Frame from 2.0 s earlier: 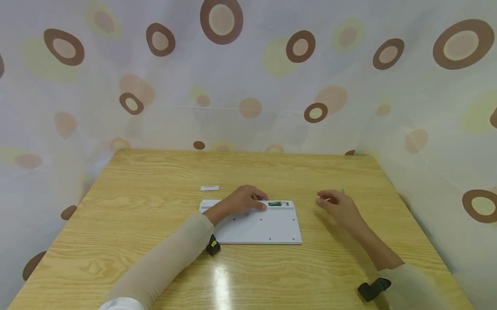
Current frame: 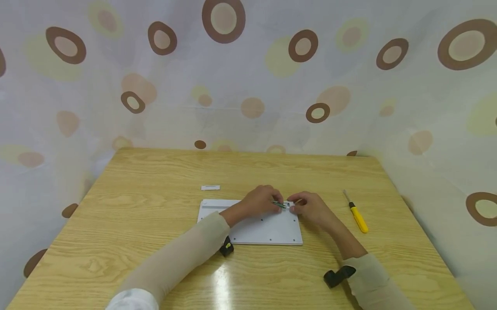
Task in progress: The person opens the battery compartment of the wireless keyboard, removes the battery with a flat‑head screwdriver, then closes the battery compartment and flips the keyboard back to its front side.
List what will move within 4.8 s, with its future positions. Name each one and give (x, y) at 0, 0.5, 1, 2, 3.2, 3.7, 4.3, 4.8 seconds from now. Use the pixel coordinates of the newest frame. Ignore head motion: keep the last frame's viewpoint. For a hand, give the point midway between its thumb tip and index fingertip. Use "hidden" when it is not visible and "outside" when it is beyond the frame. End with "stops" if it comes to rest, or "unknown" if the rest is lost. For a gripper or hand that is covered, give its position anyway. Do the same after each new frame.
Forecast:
green battery: (278, 204) (271, 198) (256, 193) (243, 186) stops
left hand: (286, 205) (276, 196) (260, 191) (247, 185) (244, 183) (227, 182) (220, 185) (220, 186)

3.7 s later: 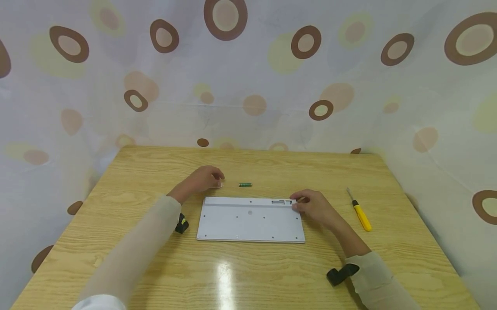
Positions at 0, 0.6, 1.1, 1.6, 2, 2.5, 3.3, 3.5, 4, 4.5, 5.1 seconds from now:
small white battery cover: (216, 185) (215, 185) (215, 186) (232, 184) (257, 189) (280, 200) (284, 202) (284, 202) (284, 202) (284, 203) hidden
left hand: (229, 180) (223, 183) (223, 184) (241, 182) (263, 187) (285, 197) (289, 199) (289, 199) (288, 199) (288, 199) (299, 201)
right hand: (296, 200) (295, 200) (296, 201) (296, 200) (296, 201) (296, 200) (297, 200) (297, 200) (297, 200) (296, 200) (304, 214)

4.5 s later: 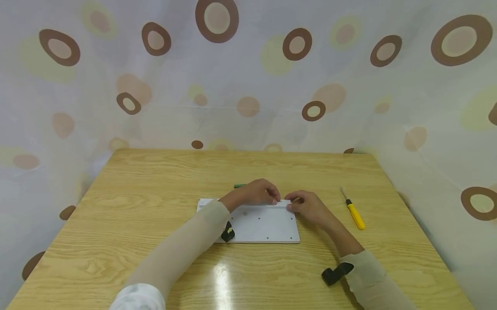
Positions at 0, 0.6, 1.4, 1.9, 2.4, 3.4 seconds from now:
white wireless keyboard: (247, 220) (247, 220) (248, 219) (251, 208) (258, 193) (283, 181)
left hand: (282, 199) (293, 201) (296, 199) (292, 174) (290, 153) (288, 133)
right hand: (291, 200) (298, 214) (300, 220) (305, 197) (306, 180) (302, 161)

